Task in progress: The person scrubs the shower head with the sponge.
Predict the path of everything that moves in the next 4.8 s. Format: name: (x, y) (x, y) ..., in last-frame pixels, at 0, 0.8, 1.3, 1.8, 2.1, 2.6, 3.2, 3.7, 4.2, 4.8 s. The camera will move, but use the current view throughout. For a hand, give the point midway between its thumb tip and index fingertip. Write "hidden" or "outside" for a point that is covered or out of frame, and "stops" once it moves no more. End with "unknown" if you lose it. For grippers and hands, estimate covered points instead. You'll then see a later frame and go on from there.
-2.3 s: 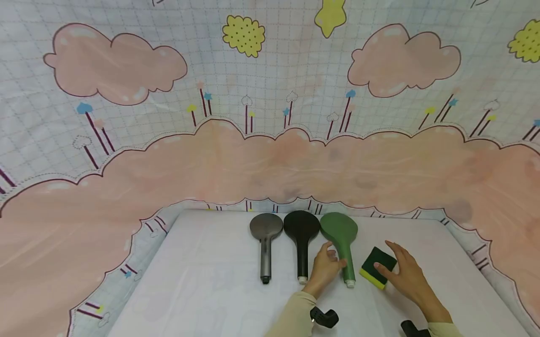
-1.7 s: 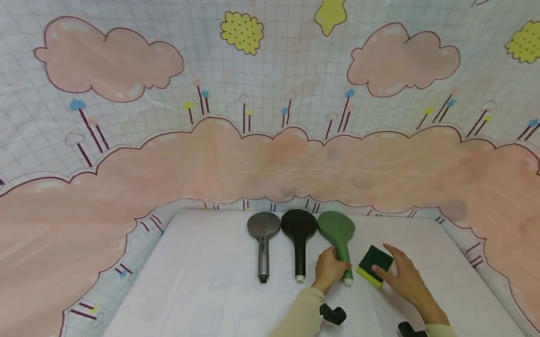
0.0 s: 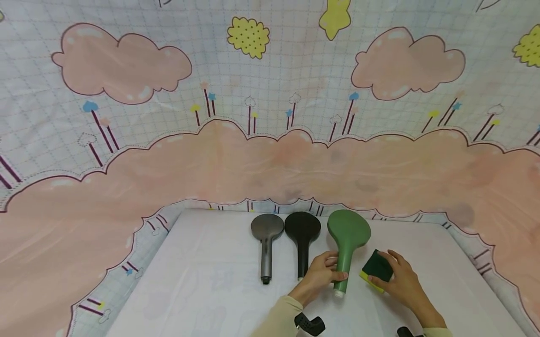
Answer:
green shower head: (347, 242) (342, 239) (335, 237) (325, 231) (312, 227) (304, 225) (301, 228) stops
green and yellow sponge: (376, 269) (375, 267) (379, 264) (379, 254) (371, 247) (351, 234) (331, 239) (319, 242) (316, 242) (326, 235)
left hand: (339, 264) (328, 264) (320, 264) (308, 260) (298, 254) (290, 252) (288, 254) (284, 254) stops
right hand: (366, 265) (366, 268) (368, 262) (369, 253) (360, 247) (343, 237) (320, 242) (308, 249) (304, 249) (315, 242)

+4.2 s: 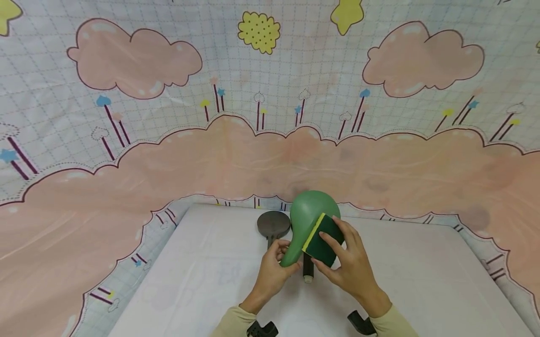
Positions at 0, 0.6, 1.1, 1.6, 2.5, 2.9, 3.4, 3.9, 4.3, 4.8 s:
green shower head: (305, 227) (305, 229) (306, 229) (304, 230) (305, 231) (305, 232) (306, 237) stops
green and yellow sponge: (323, 241) (334, 234) (326, 241) (330, 237) (329, 240) (334, 236) (342, 234) (332, 242) (338, 235) (344, 229)
left hand: (292, 253) (291, 256) (292, 253) (290, 255) (289, 257) (288, 259) (289, 262) (289, 262) (289, 263) (293, 265)
right hand: (311, 247) (322, 241) (314, 248) (319, 244) (317, 248) (323, 244) (331, 240) (322, 249) (328, 243) (335, 235)

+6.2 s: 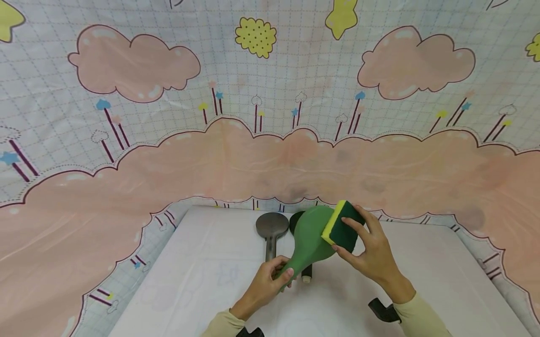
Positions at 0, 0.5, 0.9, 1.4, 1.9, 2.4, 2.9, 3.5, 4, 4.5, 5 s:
green and yellow sponge: (343, 227) (336, 233) (338, 230) (341, 228) (334, 235) (340, 229) (337, 232) (341, 230) (339, 228) (330, 233) (334, 230)
right hand: (332, 234) (326, 240) (329, 237) (333, 235) (323, 242) (330, 235) (329, 239) (331, 235) (329, 234) (320, 243) (324, 239)

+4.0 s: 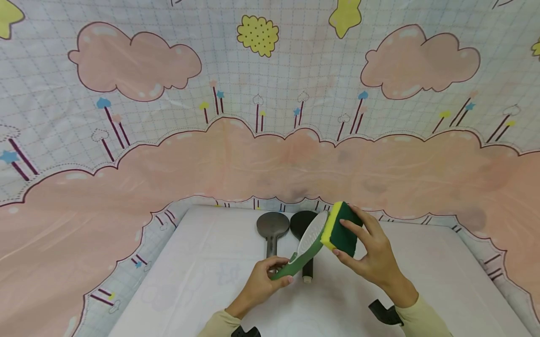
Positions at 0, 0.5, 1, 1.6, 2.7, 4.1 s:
green shower head: (307, 247) (304, 244) (305, 245) (306, 241) (304, 242) (305, 235)
green and yellow sponge: (341, 229) (331, 235) (336, 232) (331, 234) (332, 236) (325, 233)
left hand: (286, 269) (285, 266) (288, 265) (292, 260) (290, 261) (294, 249)
right hand: (330, 236) (321, 244) (325, 240) (321, 243) (320, 245) (314, 242)

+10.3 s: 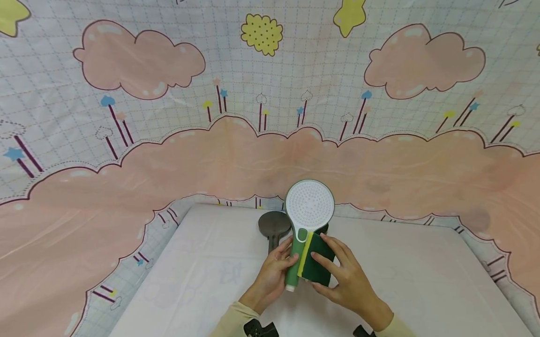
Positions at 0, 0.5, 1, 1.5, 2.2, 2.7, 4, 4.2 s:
green shower head: (303, 228) (301, 227) (305, 230) (306, 235) (310, 237) (311, 240) stops
green and yellow sponge: (316, 258) (308, 268) (311, 262) (320, 252) (338, 233) (346, 223) stops
left hand: (293, 243) (289, 240) (293, 245) (293, 250) (294, 252) (295, 255) stops
right hand: (304, 268) (296, 278) (299, 272) (308, 261) (326, 241) (334, 231) stops

